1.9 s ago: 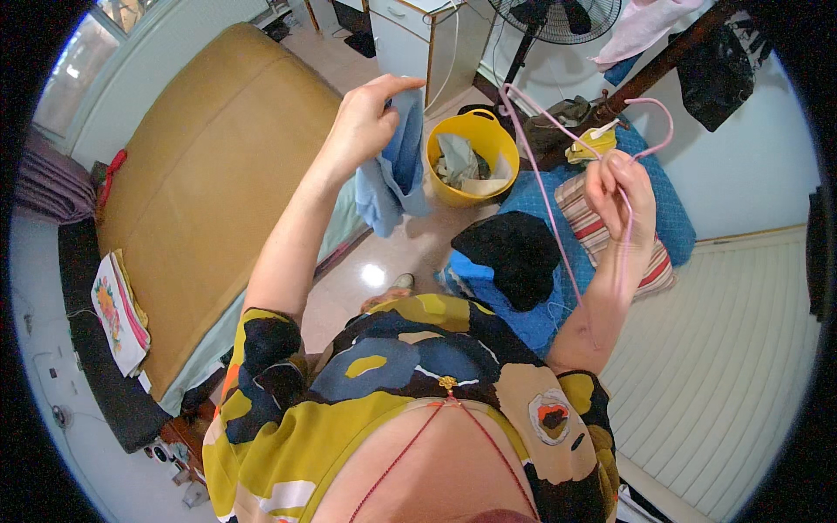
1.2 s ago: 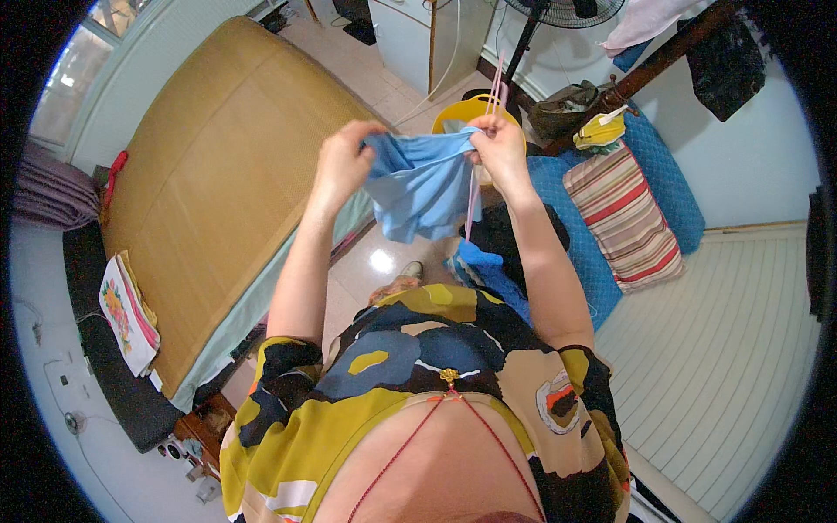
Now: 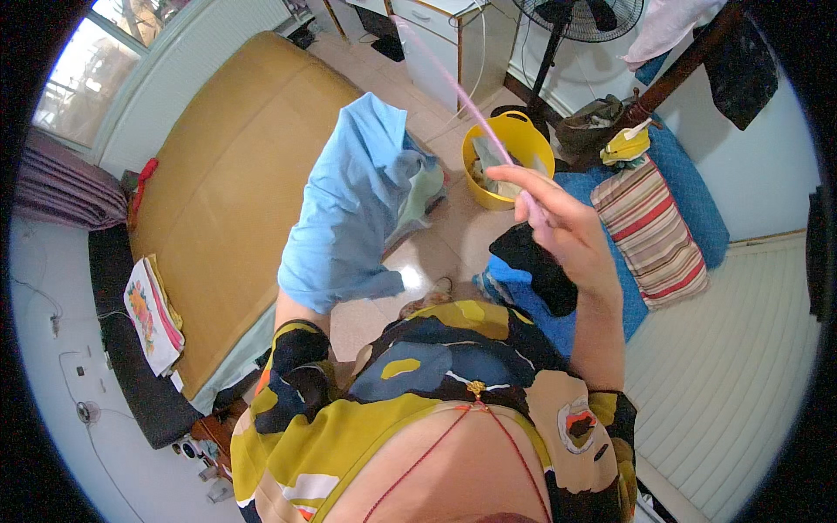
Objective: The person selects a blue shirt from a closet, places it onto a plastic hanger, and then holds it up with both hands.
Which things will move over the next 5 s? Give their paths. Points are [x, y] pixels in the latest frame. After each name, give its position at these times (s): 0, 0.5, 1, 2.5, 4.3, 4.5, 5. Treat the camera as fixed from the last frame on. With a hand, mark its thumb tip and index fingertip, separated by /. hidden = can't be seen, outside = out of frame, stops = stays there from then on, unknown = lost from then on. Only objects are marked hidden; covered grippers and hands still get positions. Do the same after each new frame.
light blue T-shirt: [351, 203] [355, 196] [490, 255] [599, 218] [503, 185] [468, 213] [515, 231]
pink clothes hanger: [484, 128] [492, 200] [573, 343] hidden [462, 81] [495, 118] [575, 151]
left hand: [386, 129]/[390, 108] [409, 152]/[415, 95] [545, 257]/[575, 192] [537, 235]/[551, 206] outside/[434, 37] [515, 18]/[511, 68] [615, 114]/[605, 124]
right hand: [538, 226]/[506, 186] [537, 234]/[523, 228] [525, 214]/[524, 198] [565, 197]/[573, 168] [538, 319]/[538, 317] [563, 281]/[567, 280] [555, 158]/[548, 145]

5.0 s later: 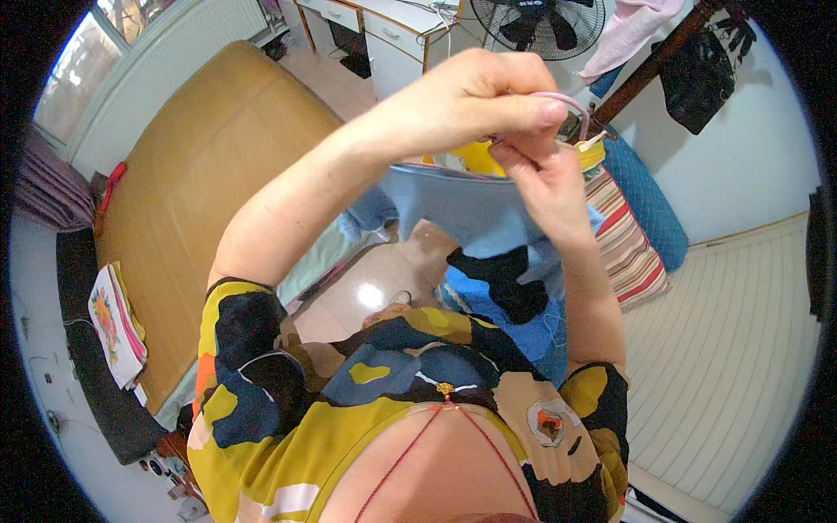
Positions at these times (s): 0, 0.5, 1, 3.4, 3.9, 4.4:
light blue T-shirt: [464, 216] [514, 207] [537, 218] [618, 230] [634, 164] [643, 162]
pink clothes hanger: [517, 141] [575, 134] [615, 172] hidden [740, 58] [749, 61]
left hand: [548, 102]/[543, 115] [487, 132]/[476, 147] [497, 153]/[511, 157] unknown
right hand: [500, 150]/[493, 141] [610, 120]/[604, 120] [654, 178]/[649, 177] [786, 284]/[814, 256] [754, 316]/[758, 310] [806, 190]/[800, 178]

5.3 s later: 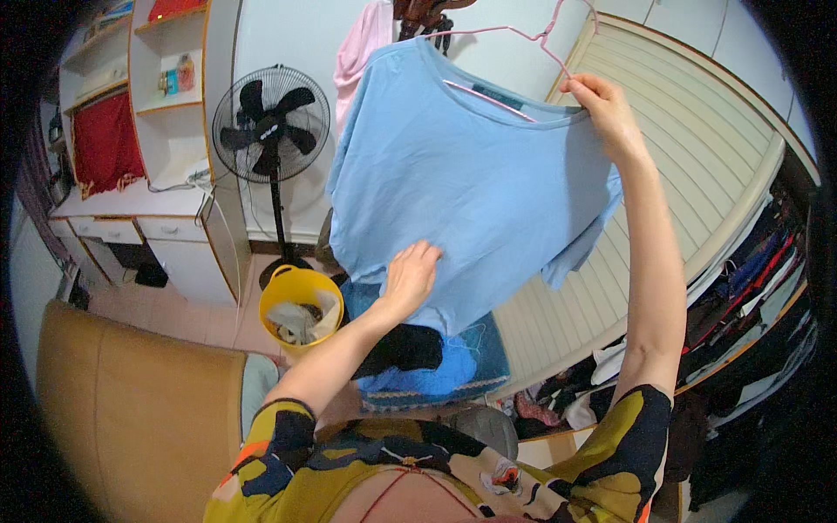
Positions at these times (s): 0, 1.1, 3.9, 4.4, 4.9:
light blue T-shirt: [464, 190] [541, 277] [574, 280] [564, 275] [540, 276]
pink clothes hanger: [507, 59] [620, 149] hidden hidden [690, 129]
left hand: [433, 270]/[437, 253] [369, 418]/[370, 407] [406, 342]/[412, 319] [403, 329]/[406, 299] [391, 319]/[400, 271]
right hand: [573, 86]/[564, 89] [608, 137]/[597, 137] unknown

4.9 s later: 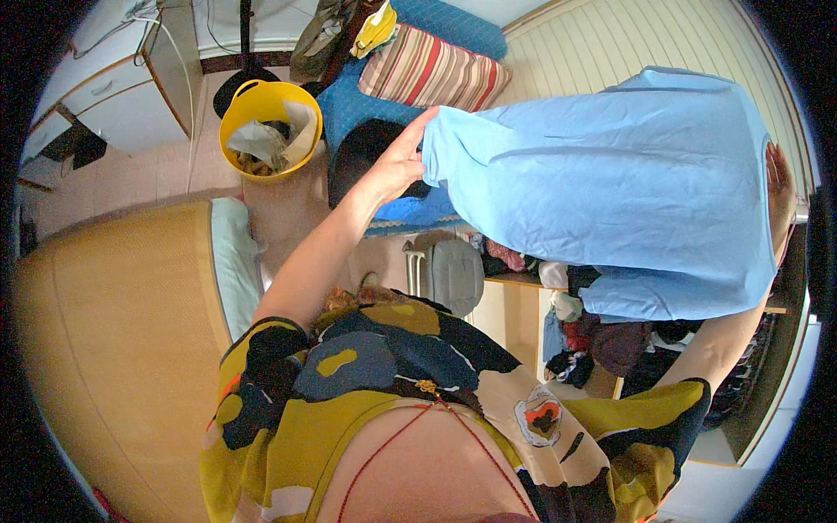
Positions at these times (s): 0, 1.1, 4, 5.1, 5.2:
light blue T-shirt: [621, 194] [582, 161] hidden outside outside
pink clothes hanger: [777, 173] [766, 122] hidden hidden hidden
left hand: [424, 173]/[438, 109] [438, 111]/[442, 91] [468, 19]/outside [383, 39]/[368, 31] [364, 30]/[353, 23]
right hand: [781, 166]/[775, 146] [765, 116]/[764, 122] unknown

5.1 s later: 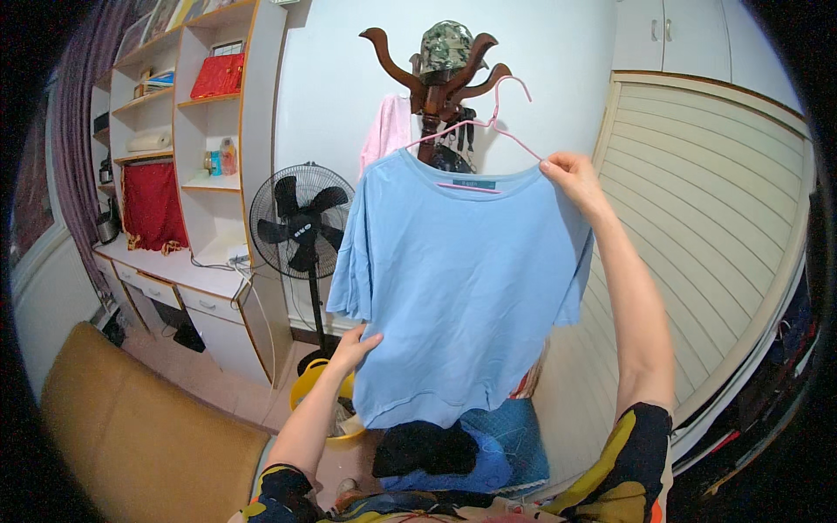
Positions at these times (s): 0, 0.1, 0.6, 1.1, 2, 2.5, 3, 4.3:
light blue T-shirt: [455, 281] [440, 276] [408, 233] [420, 245] [408, 249] [427, 241] stops
pink clothes hanger: [471, 150] [456, 151] [431, 145] [432, 159] [410, 155] stops
left hand: [381, 336]/[377, 330] [369, 329]/[368, 324] [345, 305]/[346, 297] [354, 325]/[355, 317] [345, 319]/[329, 304] [302, 263]/[303, 270] [298, 263]/[294, 266] [325, 176]/[326, 181]
right hand: [543, 166]/[545, 174] [523, 165]/[525, 173] [483, 158]/[485, 163] [478, 172]/[481, 172] [500, 236]/[497, 238] [526, 243]/[521, 241] [540, 246]/[539, 237] [538, 231]/[537, 222]

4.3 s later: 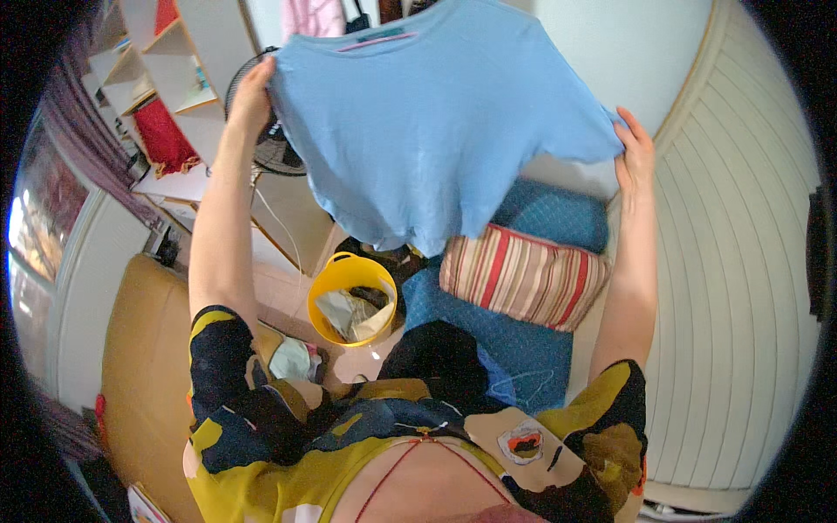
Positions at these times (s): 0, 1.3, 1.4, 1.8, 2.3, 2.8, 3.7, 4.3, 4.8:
light blue T-shirt: [418, 118] [412, 145] [415, 145] [423, 144] [420, 150] [412, 121] [419, 187] [429, 182] [420, 179]
left hand: [262, 62]/[277, 65] [362, 237]/[362, 235] [368, 237]/[367, 235] [386, 247]/[391, 245] [357, 242]/[361, 237] [345, 268]/[340, 251] [321, 287]/[319, 279] [364, 300]/[354, 272] [393, 312]/[386, 278]
right hand: [614, 123]/[614, 107] [480, 218]/[493, 217] [482, 216]/[496, 215] [479, 228]/[477, 228] [508, 232]/[507, 233] [483, 227]/[473, 226] [514, 259]/[519, 247] [516, 269]/[516, 259] [433, 279]/[430, 283]

